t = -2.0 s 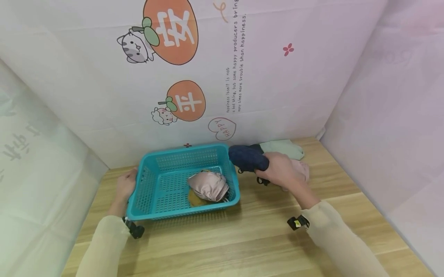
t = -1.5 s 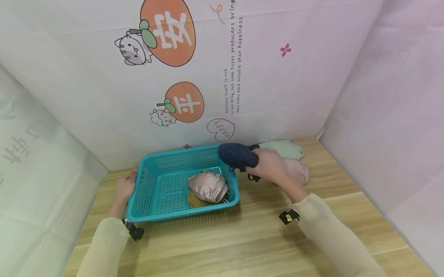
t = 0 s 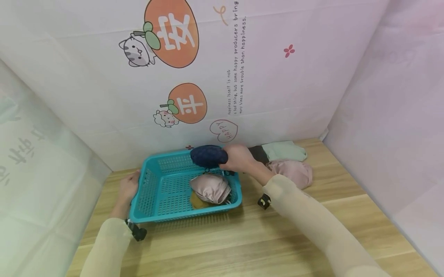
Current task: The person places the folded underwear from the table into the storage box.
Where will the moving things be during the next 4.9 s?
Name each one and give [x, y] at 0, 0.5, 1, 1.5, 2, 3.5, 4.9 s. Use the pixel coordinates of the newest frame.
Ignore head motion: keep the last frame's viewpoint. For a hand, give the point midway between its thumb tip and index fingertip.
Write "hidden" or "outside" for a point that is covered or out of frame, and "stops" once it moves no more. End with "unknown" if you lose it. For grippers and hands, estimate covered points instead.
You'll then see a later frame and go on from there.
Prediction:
navy blue lace bra: [209, 156] [204, 158] [203, 160] [205, 166] [205, 169] [209, 170] [209, 170]
right hand: [226, 162] [221, 162] [219, 163] [217, 166] [218, 169] [233, 150] [251, 148]

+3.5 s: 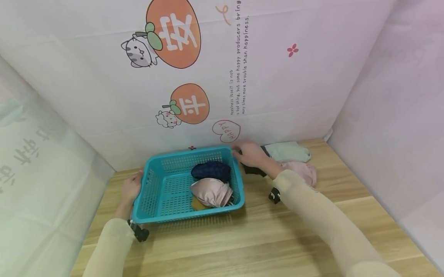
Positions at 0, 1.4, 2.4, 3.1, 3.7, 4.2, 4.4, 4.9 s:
right hand: [236, 150] [254, 149] [274, 151] [294, 155] [302, 158] [303, 164] [304, 167] [302, 173]

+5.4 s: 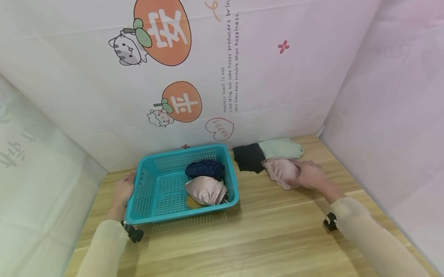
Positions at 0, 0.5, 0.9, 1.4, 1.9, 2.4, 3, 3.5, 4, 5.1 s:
pale pink bra: [283, 172] [282, 173] [282, 173] [281, 173] [280, 172] [278, 167] [273, 164] [267, 159] [257, 155] [230, 152]
right hand: [291, 170] [292, 172] [291, 171] [291, 171] [293, 176] [289, 173] [289, 169] [284, 165] [274, 160] [247, 154]

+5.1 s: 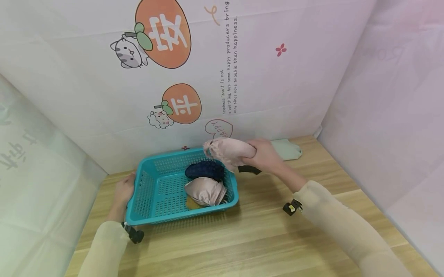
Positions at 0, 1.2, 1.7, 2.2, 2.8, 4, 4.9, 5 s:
pale pink bra: [230, 152] [191, 165] [182, 171] [170, 180] [160, 190] [165, 203] [170, 201] [170, 201]
right hand: [246, 155] [209, 166] [200, 171] [189, 179] [179, 188] [174, 196] [187, 181] [189, 179]

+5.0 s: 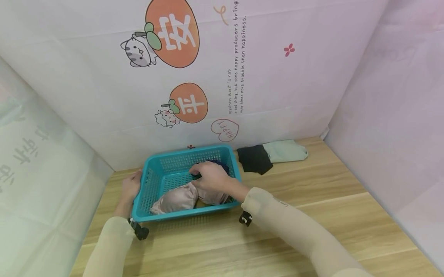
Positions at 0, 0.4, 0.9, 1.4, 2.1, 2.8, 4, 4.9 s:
right hand: [195, 178] [202, 172] [211, 167] [218, 161] [232, 154] [249, 150] [258, 152] [261, 156]

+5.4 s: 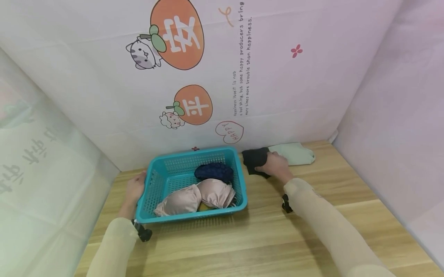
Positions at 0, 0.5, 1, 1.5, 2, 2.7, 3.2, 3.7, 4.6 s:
black folded underwear: [255, 161] [255, 161] [252, 164] [255, 163] [257, 160] [257, 153] [250, 151] [240, 152] [220, 153]
right hand: [266, 163] [265, 165] [264, 167] [265, 164] [266, 161] [266, 157] [258, 152] [250, 149] [231, 151]

